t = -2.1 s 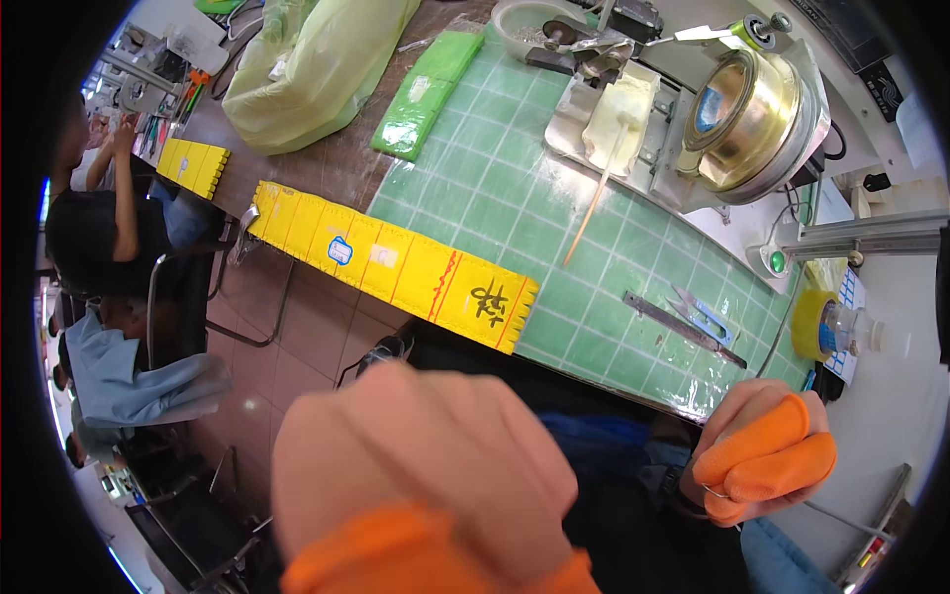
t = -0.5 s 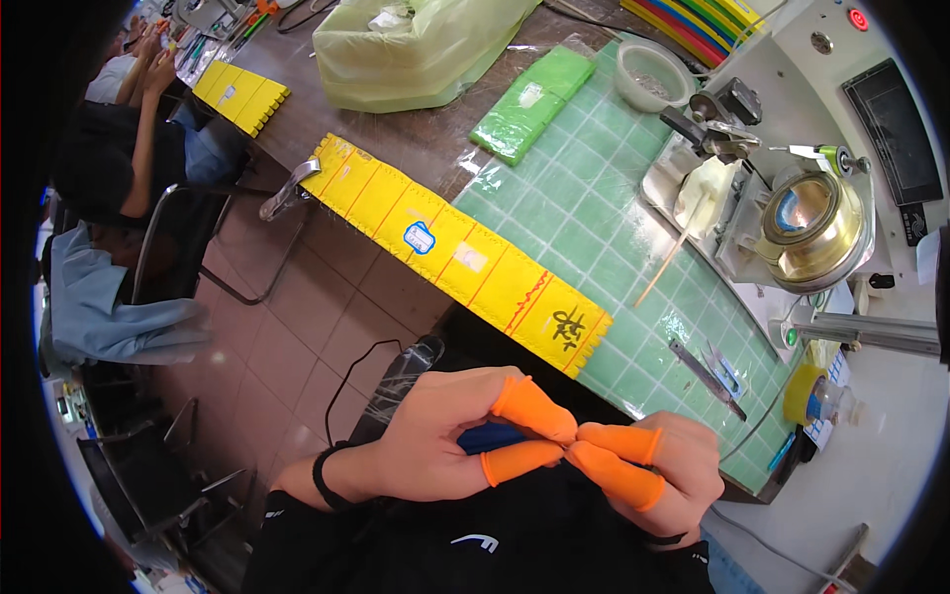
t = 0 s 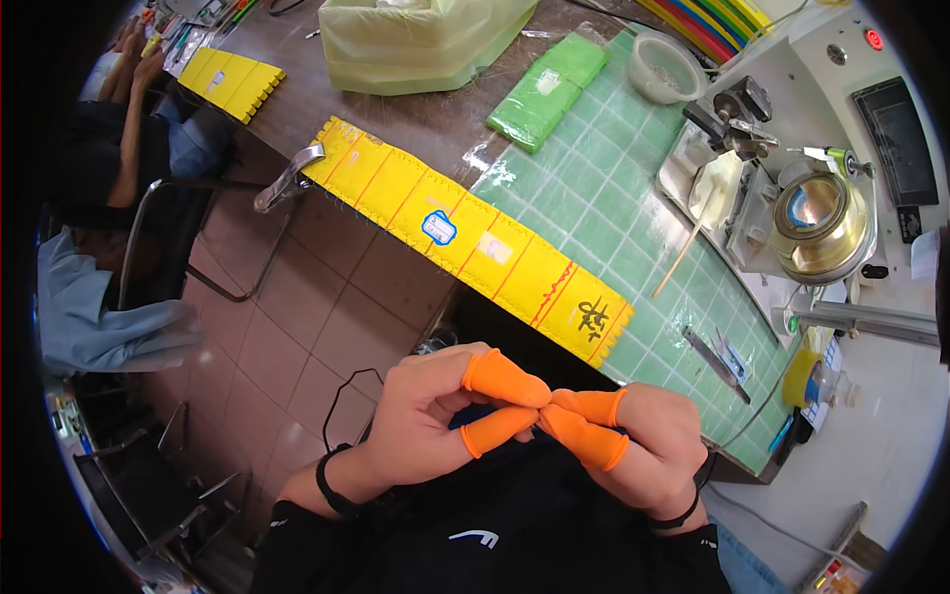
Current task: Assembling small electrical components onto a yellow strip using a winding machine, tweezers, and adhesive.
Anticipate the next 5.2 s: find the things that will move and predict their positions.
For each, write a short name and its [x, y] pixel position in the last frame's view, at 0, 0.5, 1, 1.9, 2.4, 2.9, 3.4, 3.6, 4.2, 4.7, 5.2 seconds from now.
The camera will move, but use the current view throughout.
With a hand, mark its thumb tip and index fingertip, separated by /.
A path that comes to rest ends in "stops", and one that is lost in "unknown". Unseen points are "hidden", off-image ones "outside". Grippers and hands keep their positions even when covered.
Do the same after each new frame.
left hand: [525, 422]/[532, 398] [106, 345]/[94, 340] [254, 311]/[237, 298] [435, 299]/[439, 279] [433, 298]/[443, 280] [632, 591]/[641, 565] [801, 541]/[823, 496] [801, 544]/[815, 506] outside [650, 195]/[658, 184] [647, 225]/[652, 209]
right hand: [559, 435]/[561, 408] [548, 413]/[545, 369] [566, 355]/[572, 271] [569, 354]/[569, 275] [571, 350]/[571, 271] [586, 377]/[610, 298] [693, 420]/[717, 382] [685, 405]/[706, 372] [649, 325]/[669, 265] [651, 323]/[664, 278] [656, 327]/[669, 284]

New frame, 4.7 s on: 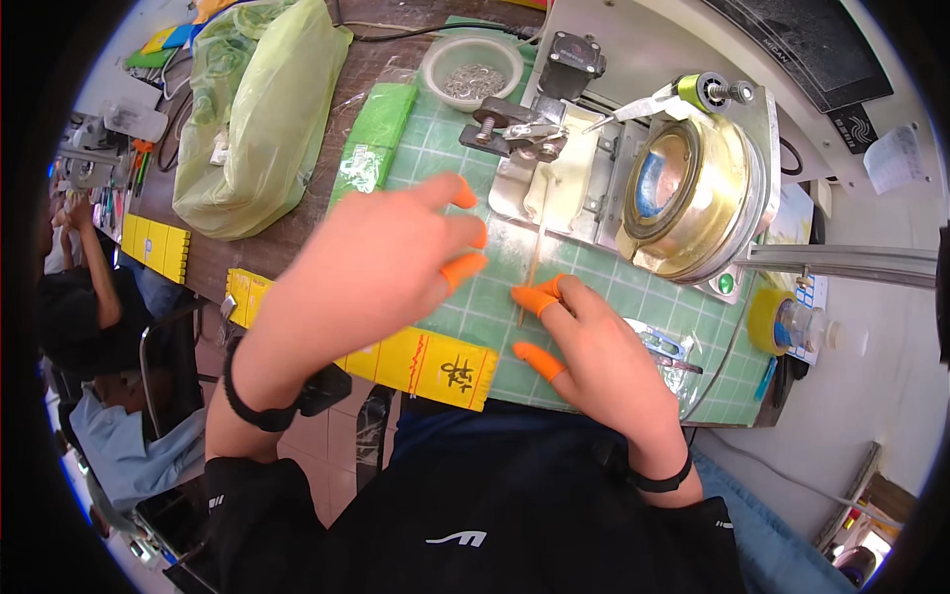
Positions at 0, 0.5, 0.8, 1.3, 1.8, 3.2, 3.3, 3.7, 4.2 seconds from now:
left hand: [458, 250]/[468, 230] [489, 261]/[492, 241] [448, 242]/[446, 227] [349, 241]/[343, 223] [271, 165]/[267, 153] [460, 49]/[474, 43] [459, 47]/[475, 42] [465, 51]/[481, 50] [463, 91]/[469, 77]
right hand: [529, 349]/[531, 301] [535, 351]/[537, 306] [540, 349]/[540, 300] [548, 355]/[546, 303] [553, 352]/[548, 304] stops

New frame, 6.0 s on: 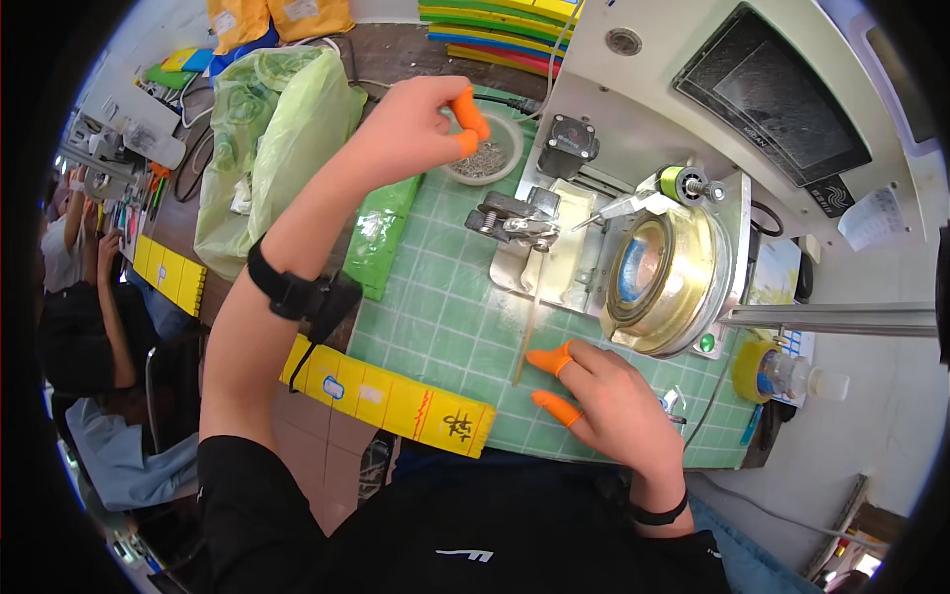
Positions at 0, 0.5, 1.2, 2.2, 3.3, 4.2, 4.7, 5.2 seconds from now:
small silver metal hook: hidden [486, 414] hidden hidden [494, 420] [548, 332] [573, 288] [565, 236]
left hand: [472, 142]/[469, 129] [468, 408]/[450, 388] [459, 431]/[466, 415] [463, 419]/[461, 391] [451, 421]/[461, 383] [473, 429]/[477, 418] [520, 233]/[535, 219] [521, 228]/[535, 211]
right hand: [546, 398]/[548, 365] [495, 418]/[497, 384] [493, 433]/[499, 419] [474, 415]/[483, 391] [503, 436]/[500, 416] [522, 448]/[525, 428] [566, 292]/[552, 260] [571, 249]/[564, 231]

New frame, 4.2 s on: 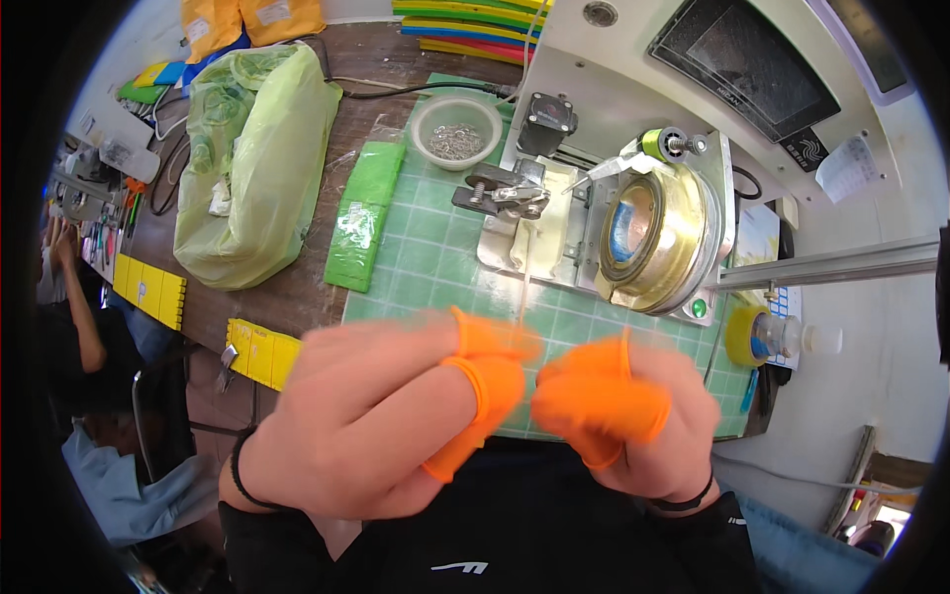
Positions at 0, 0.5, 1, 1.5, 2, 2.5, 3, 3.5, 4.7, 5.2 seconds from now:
small silver metal hook: [551, 299] [570, 255] [559, 205] [552, 209] [553, 205] [556, 204] [559, 202] hidden hidden hidden
left hand: [489, 399]/[493, 384] [515, 201]/[530, 185] [516, 197]/[530, 177] [493, 216]/[512, 188] [491, 251]/[521, 217] [488, 248]/[510, 216] [484, 244]/[510, 216] [405, 248]/[434, 238] [856, 440]/[867, 414] unknown
right hand: [540, 418]/[544, 392] [564, 258]/[546, 231] [566, 216]/[557, 200] [560, 210]/[568, 201] [558, 213]/[567, 206] [561, 218]/[568, 203] [594, 225]/[562, 207] [655, 405]/[634, 409] unknown

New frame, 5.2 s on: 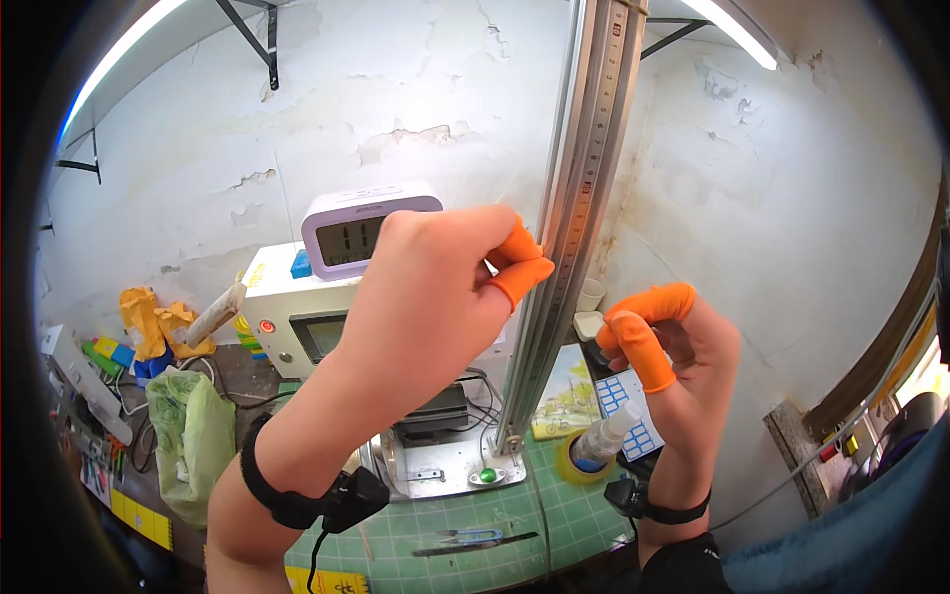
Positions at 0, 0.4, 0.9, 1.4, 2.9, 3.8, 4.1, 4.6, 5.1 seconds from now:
thin clear line: hidden [583, 344] [557, 383] [548, 403] outside hidden hidden hidden hidden
left hand: [533, 273]/[519, 257] [554, 315]/[551, 317] [534, 357]/[530, 349] [530, 361]/[526, 356] outside/[327, 593] [313, 561]/[318, 542] [278, 530]/[276, 506] [334, 457]/[330, 441] [276, 472]/[276, 452]
right hand: [617, 319]/[620, 319] [615, 351]/[625, 331] [567, 412]/[583, 387] [559, 426]/[569, 409] outside/[378, 589] [464, 513]/[464, 512] [454, 474]/[458, 471] [401, 447]/[402, 417] [439, 448]/[449, 439]

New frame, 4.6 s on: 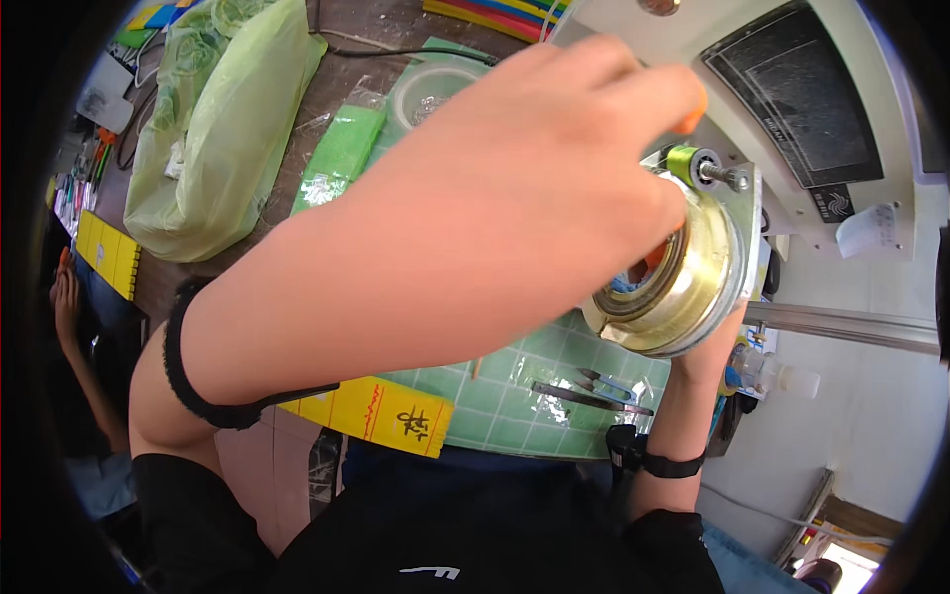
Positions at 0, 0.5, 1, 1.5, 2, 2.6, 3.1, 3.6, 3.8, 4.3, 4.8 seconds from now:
left hand: [591, 239]/[619, 212] [423, 219]/[469, 174] [384, 174]/[402, 145] [408, 170]/[396, 156] [392, 208]/[412, 191] [346, 179]/[369, 138] [317, 180]/[339, 146] [412, 196]/[415, 165] [515, 205]/[539, 145] [516, 188]/[521, 158] [514, 189]/[528, 153]
right hand: [658, 263]/[669, 213] [705, 300]/[717, 295] [715, 313]/[723, 305] [719, 312]/[727, 304] [714, 318]/[719, 312] [754, 350]/[765, 341] [717, 331]/[726, 332] [737, 435]/[717, 394] [539, 324]/[517, 281] [584, 191]/[578, 175] [576, 194]/[577, 182]

